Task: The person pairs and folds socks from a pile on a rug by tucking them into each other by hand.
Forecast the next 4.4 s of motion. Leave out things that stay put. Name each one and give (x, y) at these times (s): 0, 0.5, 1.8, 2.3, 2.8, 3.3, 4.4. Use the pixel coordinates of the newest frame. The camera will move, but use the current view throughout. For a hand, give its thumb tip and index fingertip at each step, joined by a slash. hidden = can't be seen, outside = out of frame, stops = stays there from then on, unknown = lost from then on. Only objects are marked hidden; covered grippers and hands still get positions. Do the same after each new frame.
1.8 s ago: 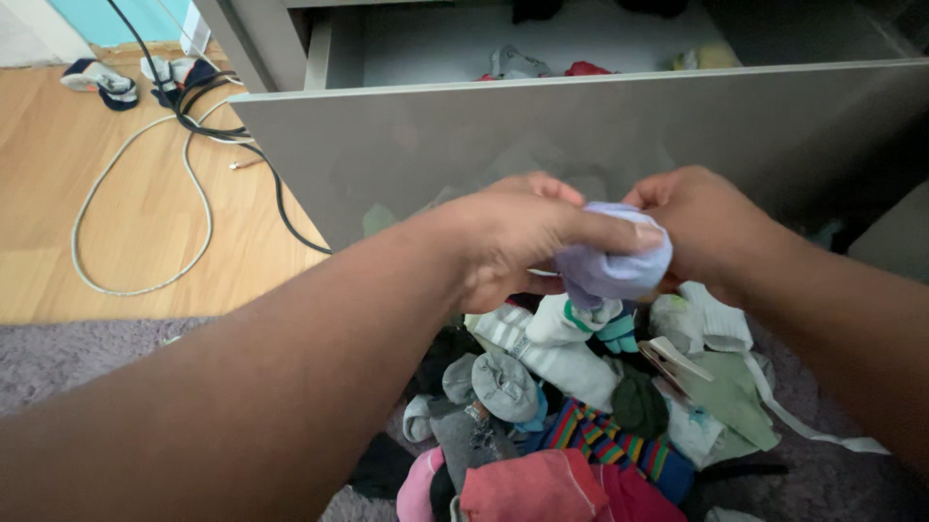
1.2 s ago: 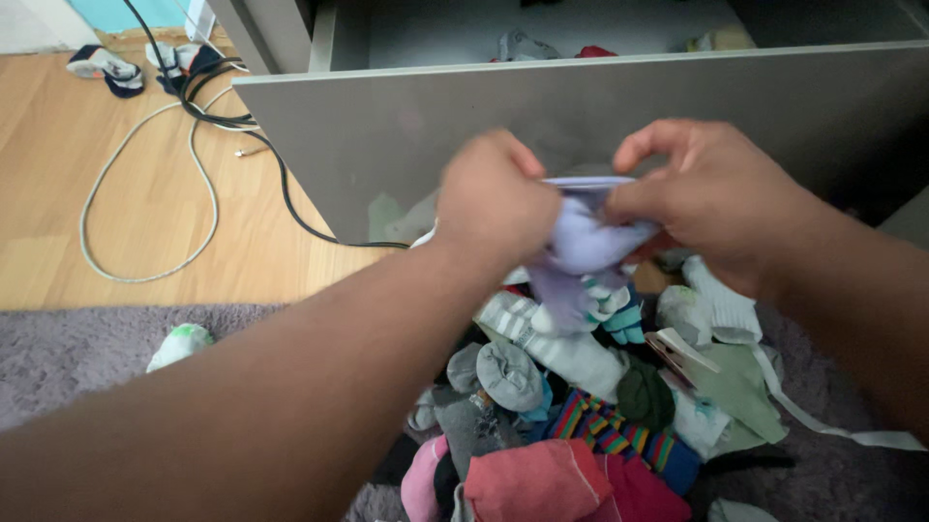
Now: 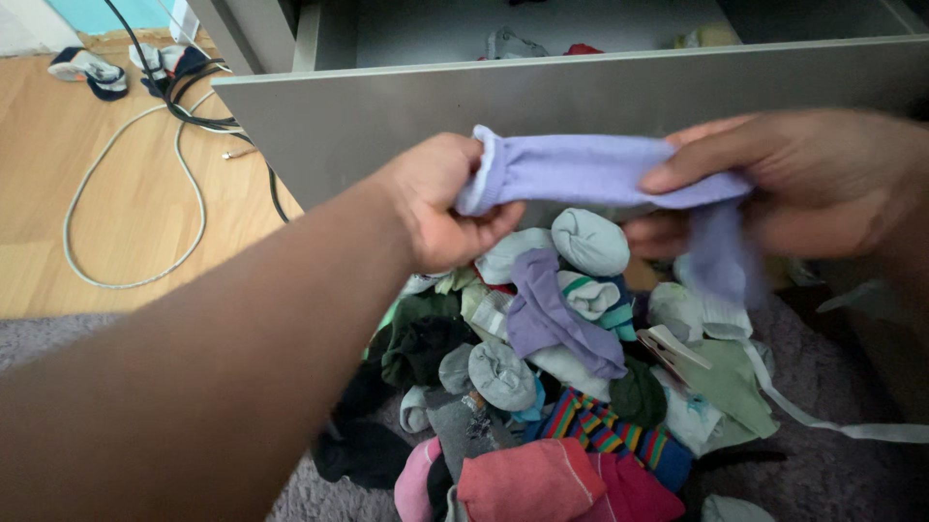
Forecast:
light purple sock: (610, 171) (622, 226) (549, 258) (639, 155) (559, 237) (589, 257) (602, 277)
purple sock: (555, 315) (555, 315) (704, 275) (827, 252) (724, 247) (625, 236) (701, 254)
left hand: (489, 144)/(518, 152) (525, 186)/(541, 193) (598, 188)/(597, 176) (512, 134)/(518, 148) (535, 186)/(539, 182) (623, 162)/(615, 182) (623, 206)/(590, 195)
right hand: (667, 169)/(643, 182) (707, 189)/(700, 180) (659, 159)/(650, 195) (727, 137)/(744, 206) (717, 134)/(691, 155) (662, 155)/(632, 131) (632, 190)/(636, 213)

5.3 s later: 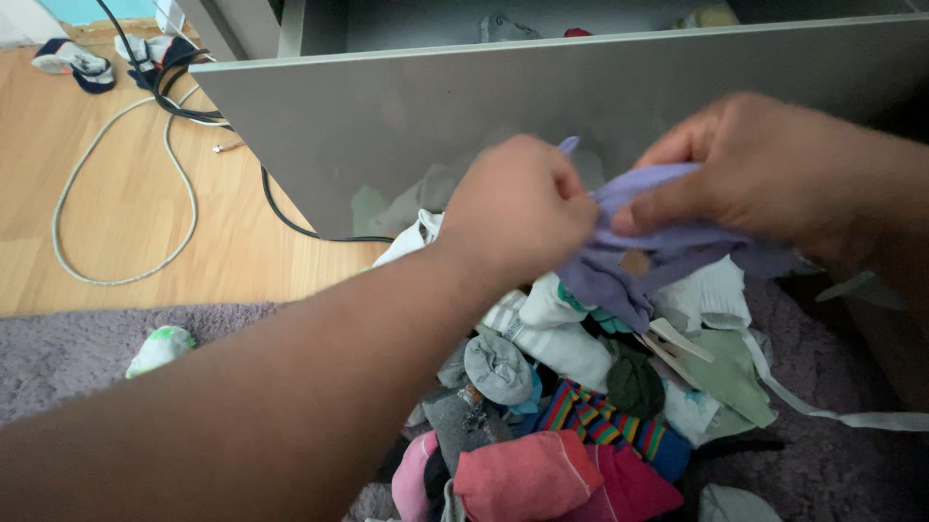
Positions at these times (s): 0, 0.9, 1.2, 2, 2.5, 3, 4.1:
light purple sock: (598, 283) (583, 245) (603, 253) (597, 249) (606, 242) (644, 181) (661, 178)
purple sock: (675, 218) (675, 230) (656, 210) (618, 199) (620, 206) (644, 181) (661, 178)
left hand: (583, 203)/(575, 211) (597, 179)/(591, 175) (598, 175)/(584, 163) (600, 188)/(582, 157) (585, 159)/(592, 165) (630, 138)/(660, 137) (627, 127)/(641, 140)
right hand: (623, 221)/(630, 217) (661, 165)/(640, 176) (672, 117)/(674, 132) (631, 140)/(620, 156) (639, 148)/(620, 160) (668, 141)/(643, 146) (680, 118)/(675, 80)

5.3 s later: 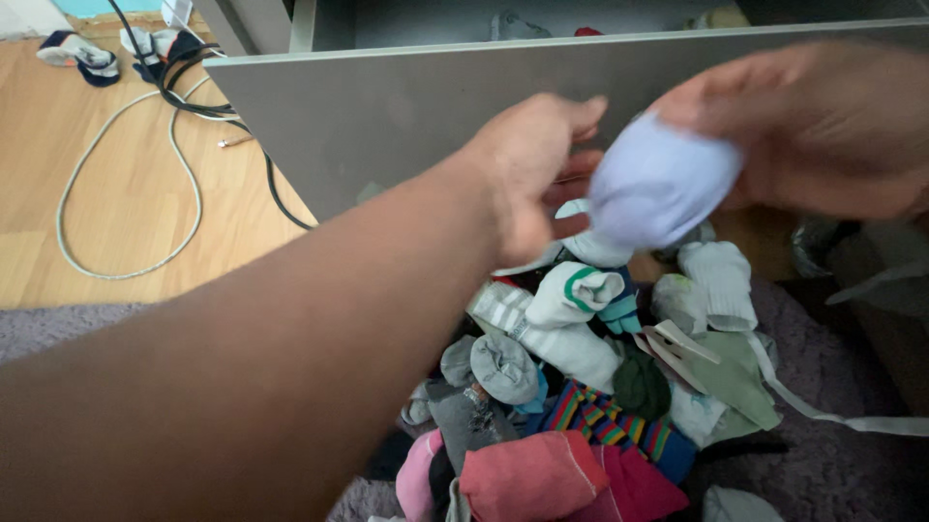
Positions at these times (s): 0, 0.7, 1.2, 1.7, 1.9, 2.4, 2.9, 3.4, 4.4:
light purple sock: (660, 181) outside hidden hidden hidden hidden hidden hidden hidden
purple sock: (660, 181) outside hidden hidden hidden hidden hidden hidden hidden
white sock with green stripes: (572, 294) (572, 294) (572, 294) (572, 294) (565, 267) (547, 272) (633, 145) (632, 200) (626, 152)
white sock with green stripes: hidden hidden hidden hidden hidden hidden hidden (598, 250) (542, 241)
left hand: (582, 114)/(593, 139) outside outside outside outside (586, 88)/(581, 89) (586, 251)/(570, 230) (549, 248)/(573, 230) (515, 237)/(517, 225)
right hand: (684, 96)/(636, 125) outside (693, 71)/(621, 105) (593, 301)/(569, 250) (595, 321)/(559, 260) (574, 287)/(571, 296) (634, 194)/(595, 223) (620, 204)/(589, 219) (652, 171)/(618, 176)

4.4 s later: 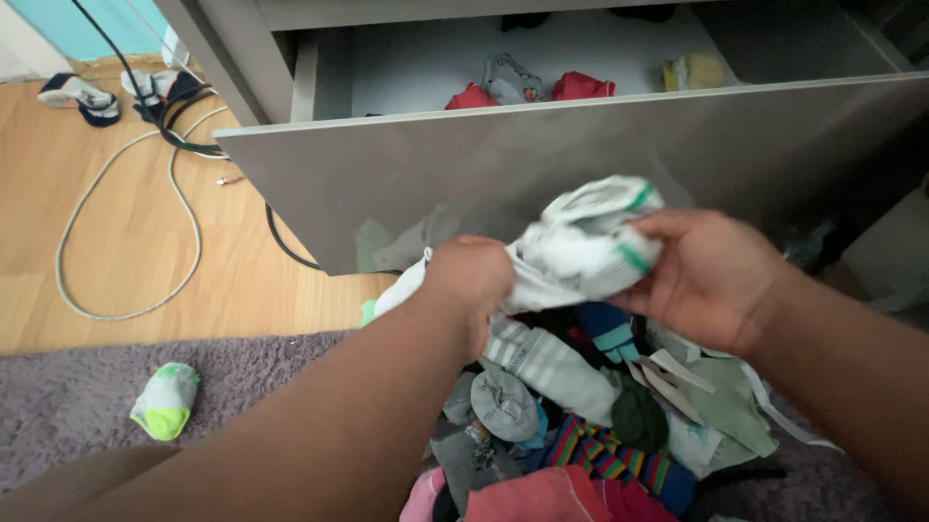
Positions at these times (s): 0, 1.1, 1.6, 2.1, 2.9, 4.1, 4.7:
white sock with green stripes: (598, 232) (640, 255) (609, 237) (612, 278) (590, 268) (553, 311) (547, 292)
white sock with green stripes: (534, 278) (546, 275) (518, 294) (553, 313) (513, 309) (534, 340) (529, 317)
left hand: (508, 274)/(510, 262) (452, 216)/(466, 212) (489, 217)/(515, 252) (579, 273)/(571, 258) (500, 241)/(491, 253) (567, 316)/(559, 312) (552, 297)/(539, 266)
right hand: (635, 213)/(604, 215) (619, 245)/(611, 273) (606, 254)/(609, 258) (619, 268)/(619, 265) (645, 275)/(657, 261) (566, 280)/(569, 280) (565, 280)/(570, 295)

